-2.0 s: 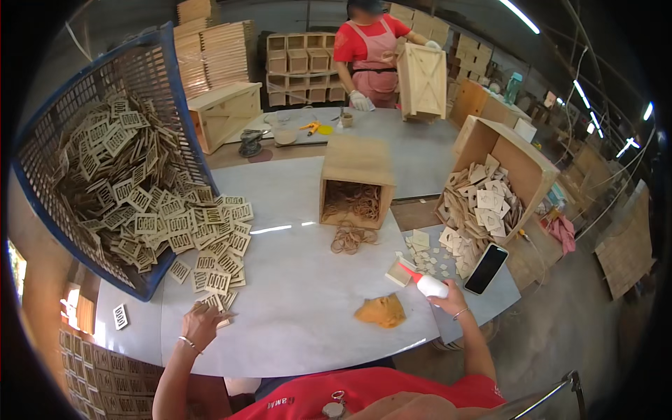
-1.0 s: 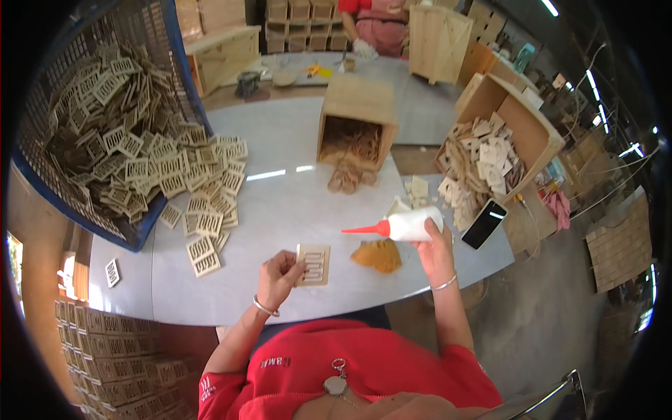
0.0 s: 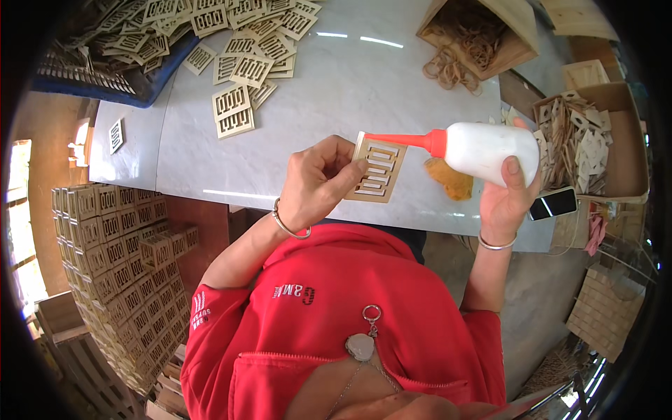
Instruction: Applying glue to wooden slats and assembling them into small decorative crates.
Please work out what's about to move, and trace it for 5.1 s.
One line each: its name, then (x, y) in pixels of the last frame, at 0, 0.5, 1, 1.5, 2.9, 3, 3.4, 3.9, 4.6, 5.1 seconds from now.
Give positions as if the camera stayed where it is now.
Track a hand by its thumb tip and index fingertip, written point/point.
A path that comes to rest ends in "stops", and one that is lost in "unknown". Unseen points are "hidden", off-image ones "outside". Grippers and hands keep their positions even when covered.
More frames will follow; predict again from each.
white glue bottle with red nozzle: (482, 151) (491, 161) (503, 167) (497, 166) (484, 158) (482, 156) (480, 157) (474, 159) (480, 171) (466, 164)
slotted wooden panel: (375, 169) (375, 171) (375, 168) (372, 162) (313, 133) stops
slotted wooden panel: (230, 101) (230, 101) (230, 101) (230, 101) (230, 101) (230, 101) (226, 90) (266, 118) (298, 230) (331, 168)
left hand: (362, 163)/(356, 163) (359, 164)/(356, 164) (352, 158)/(355, 159) (347, 151)/(352, 153) (277, 123)/(267, 118) (247, 113)/(235, 101) (225, 106)/(224, 95) (254, 130)/(246, 98) (291, 224)/(301, 209) (311, 177)/(314, 160)
right hand: (512, 156)/(516, 121) (518, 168)/(525, 132) (529, 174)/(530, 143) (527, 170)/(520, 140) (514, 163)/(499, 134) (511, 159)/(496, 133) (508, 160)/(491, 134) (506, 163)/(490, 130) (510, 176)/(495, 144) (495, 170)/(491, 134)

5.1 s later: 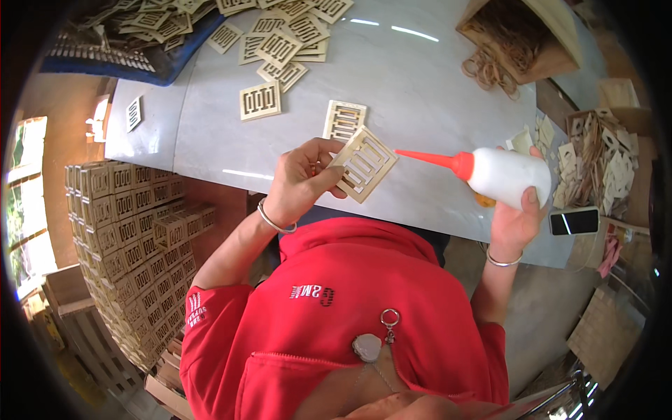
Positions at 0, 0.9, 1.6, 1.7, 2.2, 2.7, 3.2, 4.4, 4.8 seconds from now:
white glue bottle with red nozzle: (502, 174) (502, 178) (515, 184) (516, 183) (508, 189) (498, 199) (505, 187) (511, 185) (519, 202)
slotted wooden panel: (363, 164) (387, 167) (391, 162) (392, 162) (391, 155) (385, 150) (333, 132) (339, 128) (339, 128)
slotted wooden panel: (259, 100) (259, 100) (259, 100) (259, 100) (259, 100) (259, 100) (259, 100) (299, 144) (386, 150)
left hand: (341, 170)/(345, 152) (360, 178)/(361, 167) (357, 170)/(359, 161) (357, 170)/(359, 161) (353, 165)/(357, 157) (347, 160)/(353, 153) (319, 144)/(315, 142) (279, 172)/(290, 161) (350, 169)/(352, 164)
right hand: (532, 187)/(529, 146) (524, 190)/(538, 152) (541, 194)/(544, 163) (542, 193)/(545, 162) (534, 202)/(537, 161) (526, 214)/(529, 164) (534, 199)/(523, 160) (542, 200)/(530, 159) (549, 224)/(547, 173)

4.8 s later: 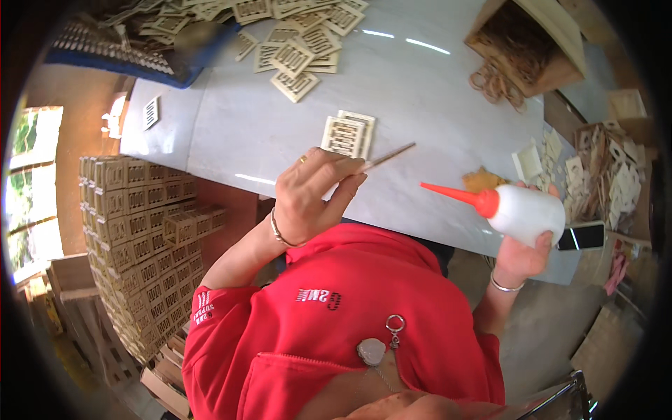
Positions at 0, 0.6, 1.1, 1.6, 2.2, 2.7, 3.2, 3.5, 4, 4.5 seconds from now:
slotted wooden panel: (386, 157) (403, 198) (402, 198) (399, 197) (394, 185) (324, 155) stops
slotted wooden panel: (291, 59) (291, 59) (291, 59) (291, 59) (291, 59) (291, 59) (291, 59) (297, 57) (293, 54) (393, 157)
left hand: (352, 175)/(354, 170) (388, 197)/(384, 196) (380, 195)/(380, 193) (371, 188)/(378, 187) (362, 172)/(370, 174) (308, 152)/(311, 156) (281, 62)/(268, 64) (314, 55)/(280, 72) (295, 54)/(280, 59) (377, 144)/(374, 146)
right hand: (549, 233)/(549, 182) (538, 224)/(550, 171) (548, 228)/(559, 186) (552, 218)/(551, 181) (542, 237)/(548, 190) (543, 230)/(536, 185) (542, 217)/(533, 177) (542, 216)/(534, 180) (540, 224)/(532, 184) (548, 220)/(557, 178)

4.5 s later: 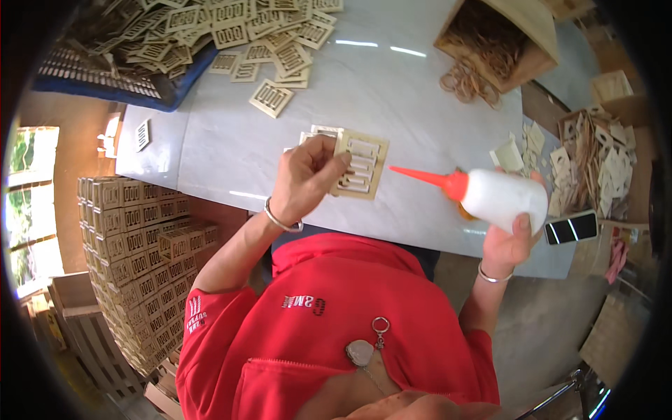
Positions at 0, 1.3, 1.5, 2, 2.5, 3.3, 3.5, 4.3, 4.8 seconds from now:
white glue bottle with red nozzle: (497, 197) (511, 203) (509, 202) (501, 221) (519, 225) (527, 203) stops
slotted wooden panel: (359, 165) (378, 196) (378, 195) (376, 186) (374, 184) (370, 192) (370, 194) (372, 195) (389, 204)
wooden square with center hole: hidden hidden hidden hidden hidden (533, 137) (532, 137) (533, 145) (405, 175)
left hand: (343, 153)/(342, 155) (359, 181)/(361, 186) (357, 178)/(361, 184) (357, 169)/(361, 178) (358, 172)/(364, 176) (359, 185)/(357, 186) (360, 186)/(357, 187) (365, 189)/(360, 177) (390, 187)/(383, 185)
right hand: (524, 214)/(534, 170) (537, 213)/(542, 178) (535, 210)/(536, 177) (529, 232)/(534, 189) (545, 238)/(540, 203) (544, 154)/(547, 146) (535, 139)/(540, 129) (532, 148)/(535, 128) (414, 174)/(418, 147)

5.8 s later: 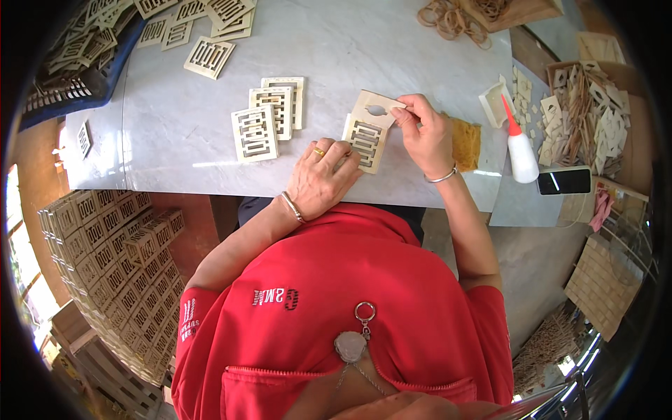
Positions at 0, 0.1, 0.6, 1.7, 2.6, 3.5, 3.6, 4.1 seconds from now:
slotted wooden panel: (274, 106) (274, 106) (274, 106) (274, 106) (274, 106) (426, 158) (429, 155) (400, 152)
slotted wooden panel: (255, 133) (255, 133) (255, 133) (336, 137) (350, 141) (350, 141) (350, 141) (343, 143)
left hand: (356, 172)/(357, 157) (356, 172)/(358, 156) (261, 137)/(230, 129) (329, 118)/(315, 122) (329, 126)/(307, 106) (400, 182)/(410, 108) (388, 142)/(368, 83) (373, 109)/(355, 98)
right hand: (394, 107)/(400, 104) (395, 107)/(400, 105) (397, 115)/(402, 113) (388, 121)/(394, 120) (394, 131)/(402, 112) (427, 182)/(413, 173) (427, 177)/(416, 171) (394, 171)/(397, 174)

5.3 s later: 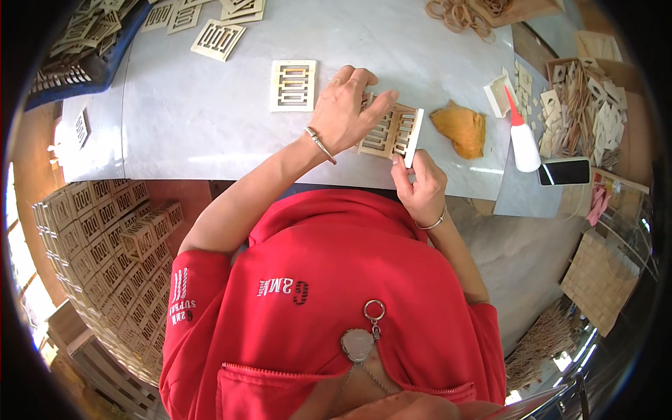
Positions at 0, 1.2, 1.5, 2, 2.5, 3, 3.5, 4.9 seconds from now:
slotted wooden panel: (293, 85) (302, 84) (424, 108) (401, 129) (389, 129) (385, 128) (383, 135) (387, 102)
slotted wooden panel: hidden (361, 121) (361, 121) (362, 119) (362, 114) (361, 108) (359, 108) (354, 128)
slotted wooden panel: (378, 134) (378, 134) (378, 134) (378, 134) hidden hidden hidden (376, 148)
wooden square with center hole: (399, 106) (399, 106) (399, 106) hidden hidden hidden hidden (373, 123)
left hand: (391, 97)/(370, 85) (308, 109)/(302, 53) (417, 158)/(397, 73) (353, 115)/(349, 105) (363, 127)/(354, 112) (361, 126)/(354, 115) (359, 135)/(352, 123) (348, 145)/(360, 90)
right hand: (396, 159)/(404, 161) (447, 168)/(458, 147) (400, 181)/(423, 106) (416, 168)/(420, 115) (408, 165)/(407, 111) (401, 167)/(404, 108) (405, 148)/(401, 130) (395, 153)/(407, 101)

